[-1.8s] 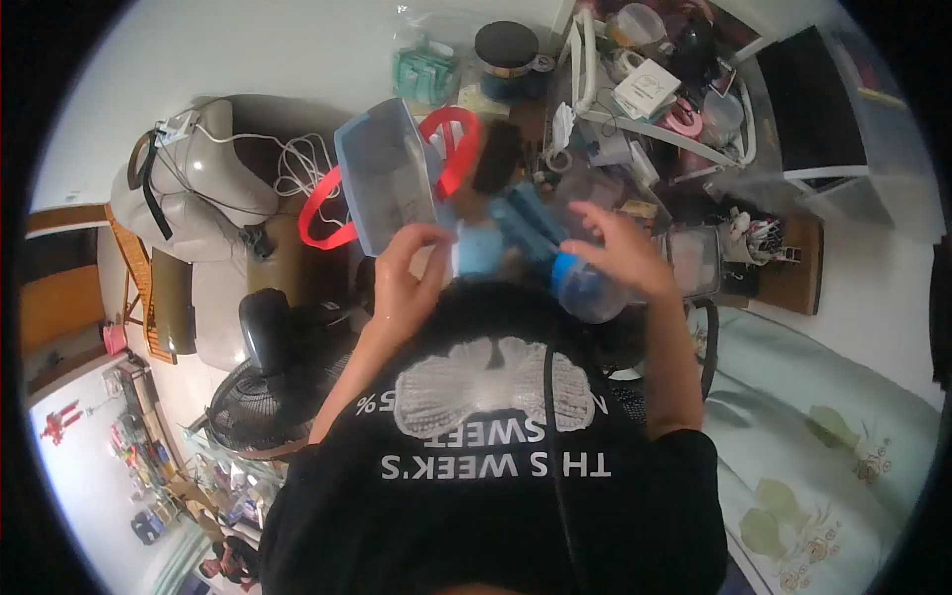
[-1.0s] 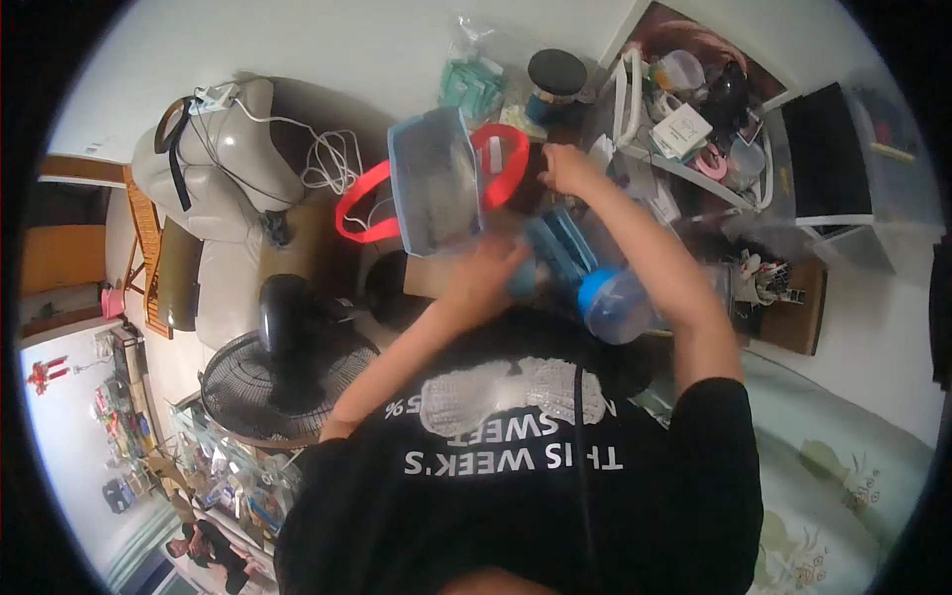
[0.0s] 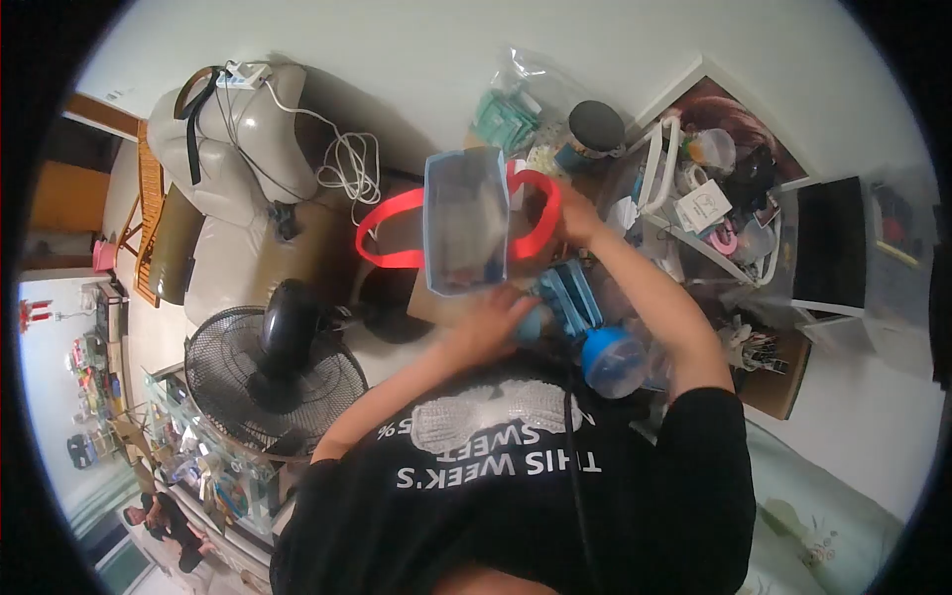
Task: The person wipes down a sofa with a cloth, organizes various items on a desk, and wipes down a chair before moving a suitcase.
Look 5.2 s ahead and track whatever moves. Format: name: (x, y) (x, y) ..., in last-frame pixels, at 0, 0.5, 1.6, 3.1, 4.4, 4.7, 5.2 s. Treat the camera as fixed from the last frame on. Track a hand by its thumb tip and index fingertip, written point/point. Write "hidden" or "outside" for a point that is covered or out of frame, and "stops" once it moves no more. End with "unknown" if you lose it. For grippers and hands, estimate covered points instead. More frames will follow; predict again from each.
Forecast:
light blue bag with red handles: (466, 220) (466, 220) (466, 220) (467, 220) (497, 230) (554, 204) (562, 206)
black pencil case with cartoon face: (621, 238) (674, 251) (606, 318) (620, 114) (599, 116) stops
left hand: (512, 343)/(535, 299) (526, 340)/(553, 303) (570, 327)/(575, 285) (444, 264)/(416, 221) (425, 219)/(428, 209) (505, 176)/(508, 163) (523, 320)/(537, 284)
right hand: (548, 208)/(538, 184) (676, 290)/(698, 225) (606, 353)/(624, 291) (638, 108)/(633, 114) (563, 209)/(566, 185) (610, 216)/(616, 195) (635, 365)/(656, 337)

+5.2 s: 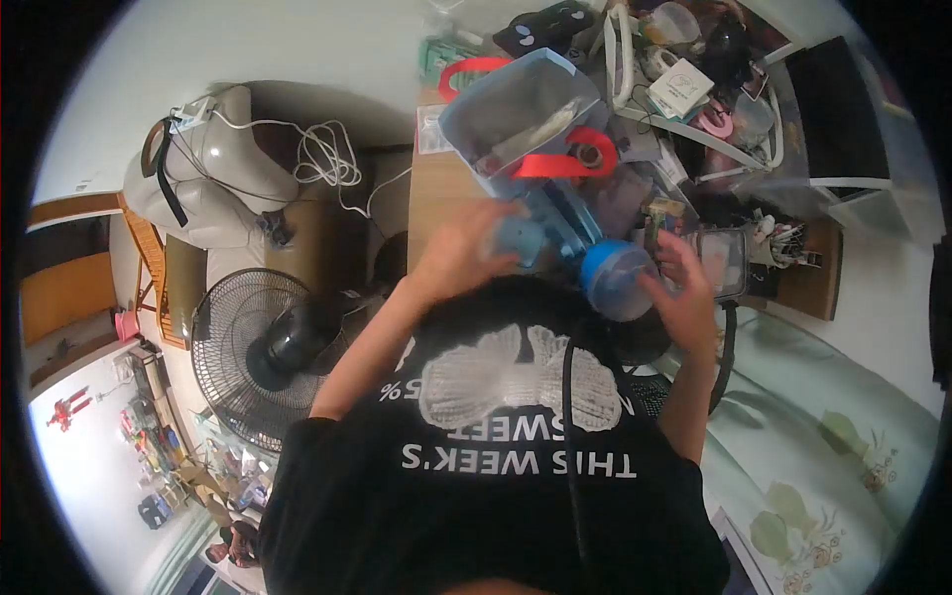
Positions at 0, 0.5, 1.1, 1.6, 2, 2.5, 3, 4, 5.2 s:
small light blue perforated container: (516, 238) (477, 244) (445, 161) (437, 172) stops
blue plastic rack with clear domed bottle: (595, 256) (595, 256) (595, 256) (595, 256) (595, 256) (595, 256) (595, 256) (600, 255) (506, 269)
gray cleaning cloth: hidden hidden (590, 288) (585, 269) (577, 269) (551, 272) (459, 211) hidden (540, 249)
thin pen: hidden hidden hidden hidden hidden (413, 241) (393, 258) (498, 249) (498, 249)
left hand: (508, 252)/(511, 209) (474, 265)/(473, 215) (459, 185)/(428, 132) (497, 275)/(502, 252) (533, 282)/(548, 267) (412, 281)/(407, 279) (397, 294)/(393, 292) (560, 249)/(596, 218) (485, 292)/(477, 247)
right hand: (644, 275)/(661, 239) (673, 314)/(686, 291) (577, 296)/(599, 289) (576, 270)/(599, 257) (579, 267)/(604, 249) (535, 287)/(538, 261) (445, 246)/(435, 224) (577, 297)/(603, 272) (530, 261)/(535, 233)

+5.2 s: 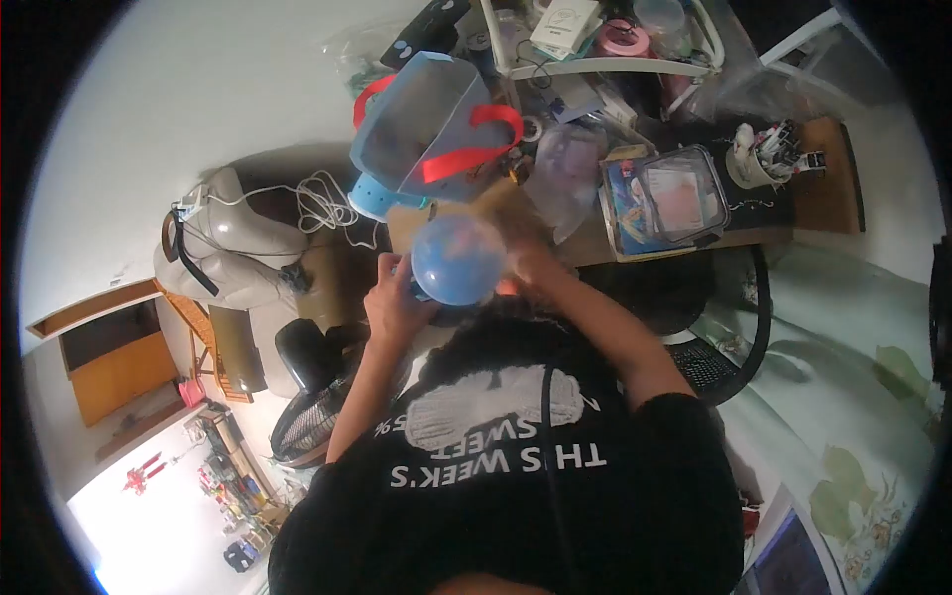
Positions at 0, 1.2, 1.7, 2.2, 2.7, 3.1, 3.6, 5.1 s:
blue plastic rack with clear domed bottle: (449, 268) (535, 187) stops
gray cleaning cloth: (513, 238) (706, 282) (735, 199) (739, 217) (720, 188) (707, 170) (699, 157) (846, 156)
small paper scrap: hidden (710, 176) (710, 176) (735, 211) (646, 291) hidden hidden (638, 298)
left hand: (439, 294)/(418, 255) (503, 237)/(493, 177) (480, 273)/(478, 233) (533, 285)/(537, 266) (621, 299)/(626, 299) (608, 303)/(607, 309) (623, 307)/(621, 307) (626, 306)/(625, 302)
right hand: (506, 252)/(504, 224) (717, 286)/(728, 277) (713, 206)/(732, 192) (737, 220)/(745, 221) (660, 311)/(668, 299) (694, 178)/(709, 165) (698, 180)/(703, 161) (836, 162)/(845, 153)

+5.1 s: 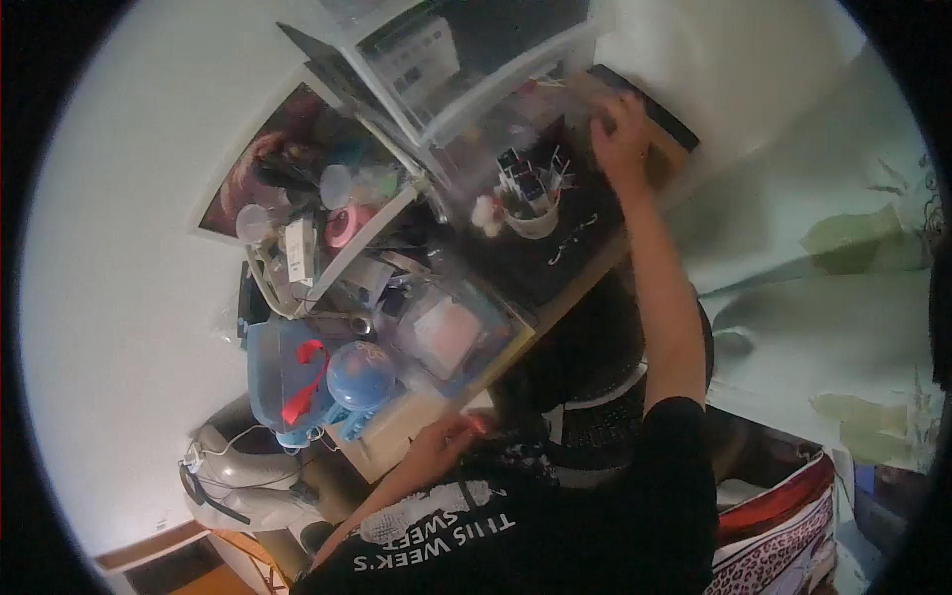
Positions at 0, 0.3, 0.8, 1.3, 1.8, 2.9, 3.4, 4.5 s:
gray cleaning cloth: (598, 101) (616, 105) (699, 314) (709, 376) (676, 425) (652, 277) (637, 250) hidden
black backpack: (580, 350) (580, 350) (580, 350) (580, 350) (580, 350) (580, 350) (580, 350) (612, 418)
left hand: (470, 436)/(475, 430) (463, 433)/(468, 429) (467, 445)/(470, 441) (463, 462)/(463, 459) (458, 489)/(451, 487) (560, 405)/(547, 398) (563, 388)/(535, 382) (717, 471)/(704, 468)
right hand: (595, 119)/(592, 100) (625, 125)/(623, 101) (705, 310)/(719, 296) (701, 374)/(725, 380) (669, 424)/(672, 425) (664, 297)/(671, 279) (623, 254)/(622, 235) (694, 359)/(687, 338)

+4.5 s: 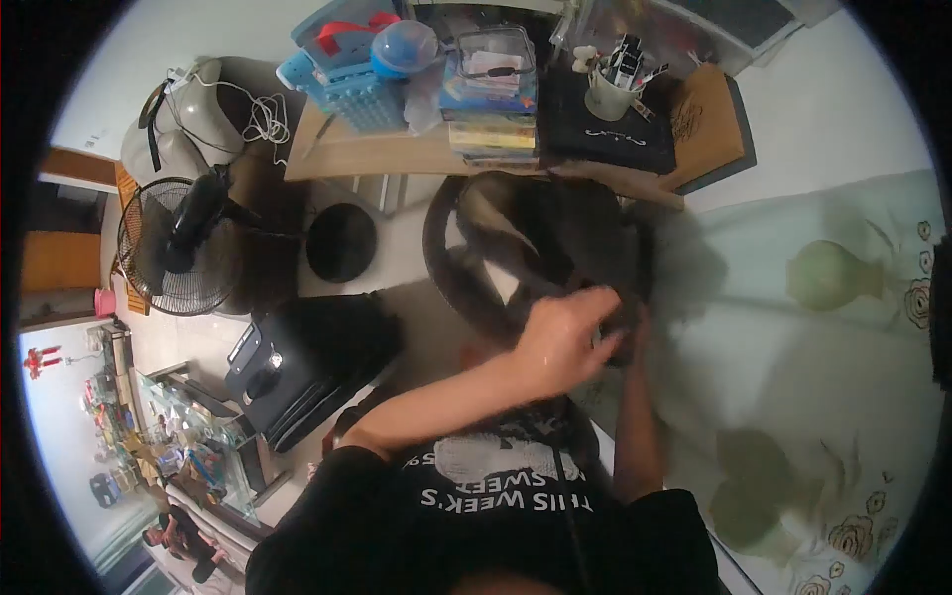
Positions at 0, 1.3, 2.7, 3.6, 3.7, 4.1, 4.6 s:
gray cleaning cloth: hidden (444, 204) hidden (537, 300) (534, 307) (546, 261) (690, 175)
black backpack: (543, 238) (332, 377) (406, 257) (401, 251) (388, 253) (320, 357) (603, 246)
left hand: (613, 336)/(608, 308) (358, 333)/(302, 319) (411, 239)/(390, 232) (400, 214)/(378, 202) (383, 207)/(359, 193) (338, 225)/(306, 195) (535, 249)/(494, 210)
right hand: (623, 312)/(631, 292) (431, 226)/(433, 205) (518, 224)/(514, 224) (544, 297)/(543, 288) (536, 307)/(534, 304) (554, 266)/(555, 256) (686, 171)/(693, 174)

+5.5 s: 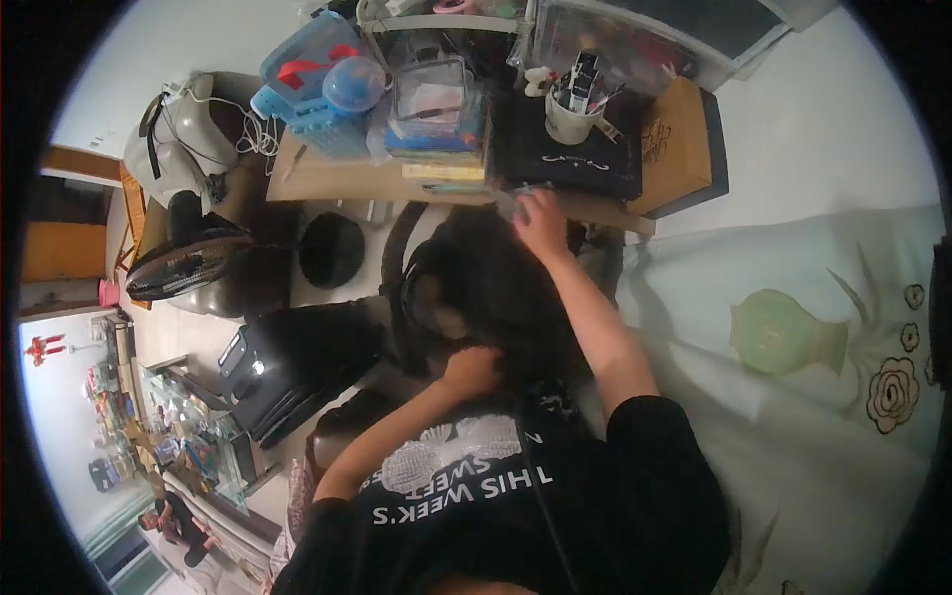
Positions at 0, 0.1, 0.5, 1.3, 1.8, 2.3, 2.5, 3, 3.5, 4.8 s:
gray cleaning cloth: (513, 205) (560, 210) (570, 210) (461, 258) (368, 523) (358, 560) (317, 472) (350, 198) (394, 154) (296, 228)
small paper scrap: hidden hidden hidden (376, 364) (393, 467) hidden hidden hidden hidden hidden
black backpack: (491, 290) (496, 286) (467, 273) (467, 273) (467, 273) (467, 273) (467, 273) (467, 273) (467, 273) hidden
left hand: (502, 375)/(498, 358) (494, 362)/(491, 334) (455, 335)/(444, 310) (362, 365)/(365, 357) (386, 473)/(362, 463) (349, 518)/(345, 512) (337, 523)/(336, 516) (295, 448)/(295, 440) (298, 428)/(297, 422) (286, 486)/(285, 481)
right hand: (521, 212)/(526, 198) (572, 217)/(582, 206) (560, 212)/(577, 198) (480, 222)/(465, 224) (382, 464)/(368, 462) (352, 497)/(351, 492) (309, 412)/(315, 413) (359, 167)/(358, 175) (405, 128)/(401, 134) (264, 366)/(264, 349)

